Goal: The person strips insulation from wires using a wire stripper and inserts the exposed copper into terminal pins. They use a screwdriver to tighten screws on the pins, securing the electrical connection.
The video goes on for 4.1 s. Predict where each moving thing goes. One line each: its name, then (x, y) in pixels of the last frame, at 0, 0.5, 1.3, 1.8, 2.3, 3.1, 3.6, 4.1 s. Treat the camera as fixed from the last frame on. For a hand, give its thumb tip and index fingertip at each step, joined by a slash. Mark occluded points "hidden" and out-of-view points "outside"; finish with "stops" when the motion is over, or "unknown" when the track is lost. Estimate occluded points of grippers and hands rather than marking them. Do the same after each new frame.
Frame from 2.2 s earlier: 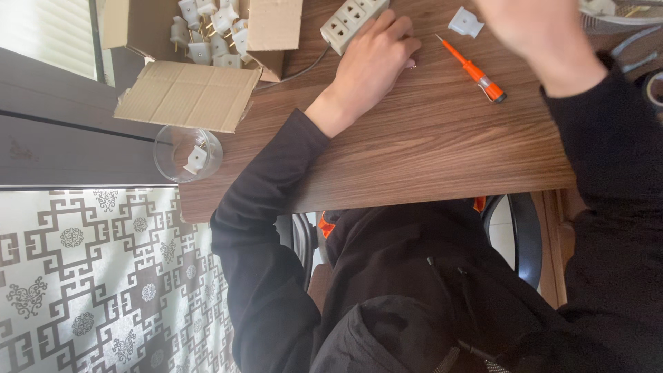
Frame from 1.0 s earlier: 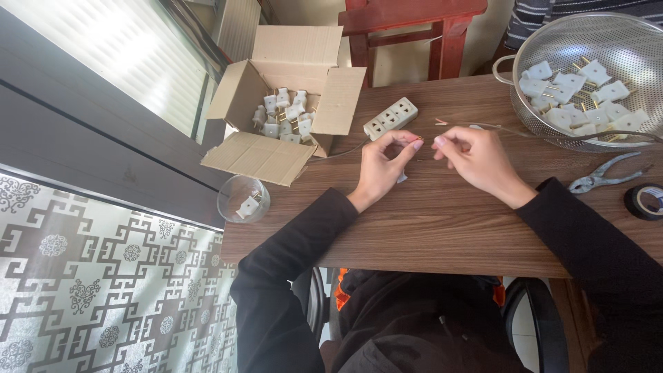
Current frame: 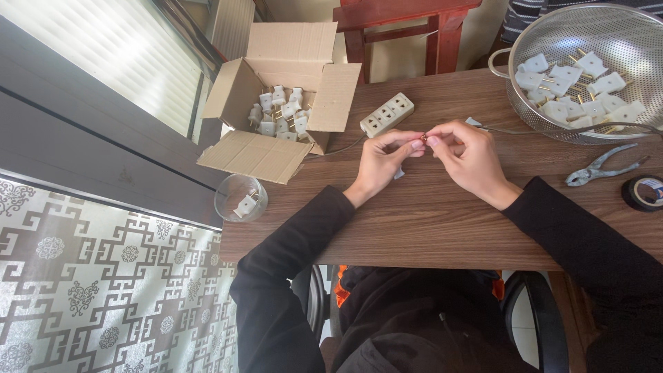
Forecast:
grey-brown two-core cable: (510, 131) (510, 131) (510, 131) (510, 131) (503, 131) (494, 126) hidden hidden
brass terminal pin: (424, 138) (424, 139) (409, 129) (408, 126) (406, 123) (411, 122) (427, 94) (434, 96)
left hand: (422, 143)/(424, 133) (422, 143)/(423, 135) (405, 130)/(410, 121) (400, 126)/(402, 122) (402, 128)/(405, 122) (410, 127)/(412, 114) (427, 105)/(428, 86) (430, 104)/(437, 91)
right hand: (434, 138)/(430, 133) (431, 141)/(430, 136) (430, 153)/(429, 151) (434, 158)/(437, 158) (442, 133)/(440, 145) (450, 106)/(446, 101) unknown

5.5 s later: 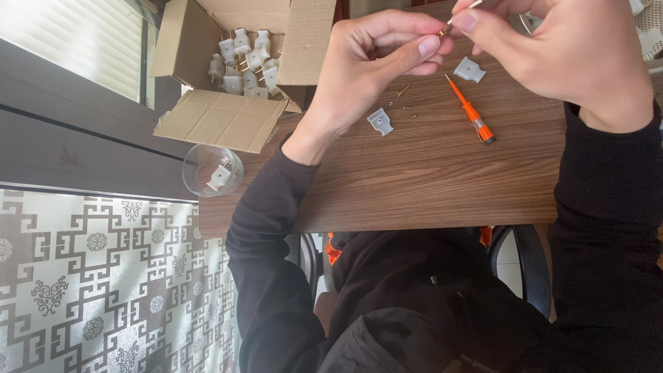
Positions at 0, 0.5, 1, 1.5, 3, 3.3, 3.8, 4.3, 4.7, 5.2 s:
grey-brown two-core cable: hidden hidden (565, 10) (561, 15) (552, 40) (539, 46) (552, 3) outside (553, 4) (549, 13)
brass terminal pin: (442, 32) (438, 31) (438, 36) (434, 34) (426, 36) (420, 30) (423, 15) (437, 36) hidden hidden
left hand: (433, 47)/(442, 29) (430, 43)/(439, 27) (431, 43)/(440, 32) (428, 43)/(436, 31) (421, 38)/(426, 31) (417, 33)/(423, 26) (419, 26)/(423, 10) (437, 42)/(450, 7) (430, 36)/(437, 21) (421, 34)/(431, 22)
right hand: (459, 6)/(456, 25) (451, 15)/(451, 27) (451, 22)/(454, 47) (445, 25)/(448, 41) (432, 31)/(441, 40) (434, 30)/(436, 32) (422, 17)/(430, 10) (446, 42)/(442, 33) (428, 33)/(438, 31) (420, 27)/(430, 17)

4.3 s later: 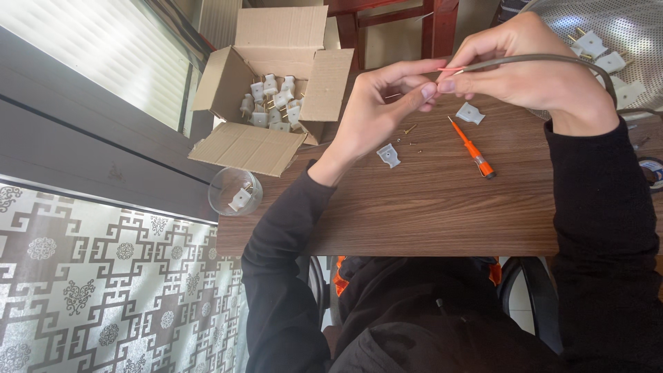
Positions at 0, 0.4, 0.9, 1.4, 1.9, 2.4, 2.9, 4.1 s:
grey-brown two-core cable: (539, 57) (532, 63) (528, 70) (527, 65) (515, 52) (518, 63) (522, 69) (524, 91)
brass terminal pin: (435, 85) hidden hidden hidden (415, 63) (414, 60) (420, 65) (424, 76)
left hand: (435, 89)/(445, 63) (430, 85)/(437, 74) (423, 83)/(431, 74) (424, 78)/(436, 60) (414, 66)/(420, 75) (410, 65)/(418, 64) (417, 77)/(416, 66) (413, 83)/(418, 73)
right hand: (444, 90)/(441, 83) (429, 82)/(437, 81) (421, 78)/(430, 71) (422, 76)/(420, 62) (425, 50)/(426, 50) (417, 59)/(424, 56) (423, 62)/(429, 61) (430, 64)/(441, 70)

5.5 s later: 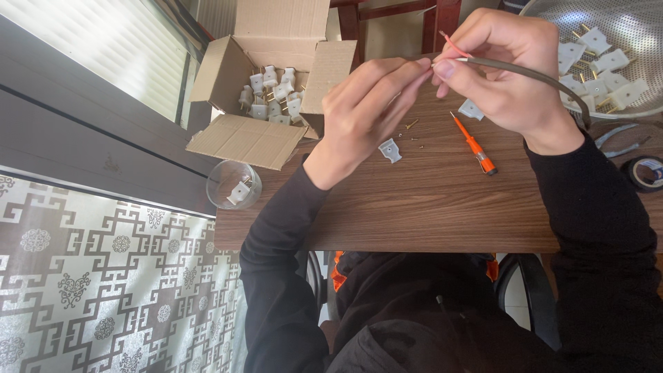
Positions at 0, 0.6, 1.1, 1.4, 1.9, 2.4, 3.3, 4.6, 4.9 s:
grey-brown two-core cable: (539, 76) (541, 73) (537, 68) (535, 61) (464, 148) (448, 158) (457, 119) (428, 98) (429, 108)
brass terminal pin: (431, 65) (430, 77) (429, 65) (428, 63) (388, 127) (384, 138) (377, 156) stops
grey metal pliers: (615, 142) (615, 142) (615, 142) (615, 142) (615, 142) (591, 143) (589, 149) (549, 156) (512, 120)
left hand: (423, 73)/(423, 65) (424, 83)/(428, 77) (425, 75)/(422, 65) (424, 71)/(421, 65) (395, 124)/(395, 124) (386, 149)/(384, 149) (382, 110)/(381, 110) (357, 46)/(358, 42) (390, 45)/(390, 37)
right hand: (433, 60)/(448, 65) (436, 70)/(449, 77) (429, 61)/(445, 70) (433, 61)/(443, 62) (422, 205)/(423, 207) (596, 164)/(604, 157) (605, 163)/(610, 153) (551, 160)/(552, 147) (494, 119)/(506, 110)

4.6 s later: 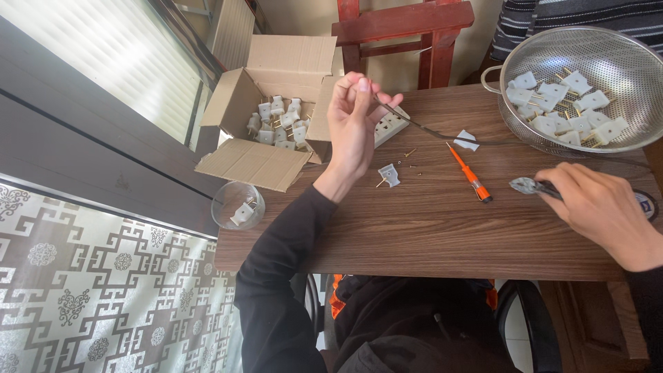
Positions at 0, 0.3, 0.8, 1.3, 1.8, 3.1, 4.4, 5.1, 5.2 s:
grey-brown two-core cable: (430, 132) (431, 141) (432, 149) (434, 162) (438, 174) (433, 151) (420, 140) (438, 170) (441, 175)
grey metal pliers: (544, 189) (509, 155) (511, 65) (471, 110) (464, 121) (493, 105) (473, 115) stops
left hand: (365, 84)/(366, 81) (395, 84)/(395, 78) (417, 99)/(420, 92) (438, 118)/(430, 111) (443, 122)/(435, 121) (434, 117)/(441, 111) (449, 137)/(456, 128) (447, 131)/(457, 134) (447, 131)/(458, 135)
right hand: (546, 192)/(546, 180) (491, 152)/(501, 145) (484, 58)/(494, 59) (445, 119)/(440, 114) (474, 120)/(449, 109) (473, 105)/(455, 81) (433, 92)/(489, 102) (464, 82)/(485, 110) (467, 82)/(485, 111)

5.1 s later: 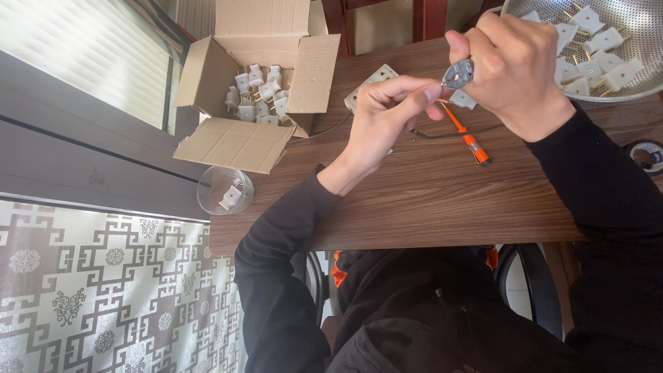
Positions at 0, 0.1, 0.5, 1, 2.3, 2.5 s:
left hand: (435, 90)/(447, 92) (435, 90)/(448, 93) (435, 91)/(449, 94) (439, 91)/(449, 95) (426, 88)/(423, 86) (427, 89)/(425, 85)
right hand: (456, 28)/(481, 60) (459, 28)/(480, 61) (465, 27)/(486, 66) (466, 29)/(485, 64) (445, 69)/(467, 65) (460, 74)/(468, 64)

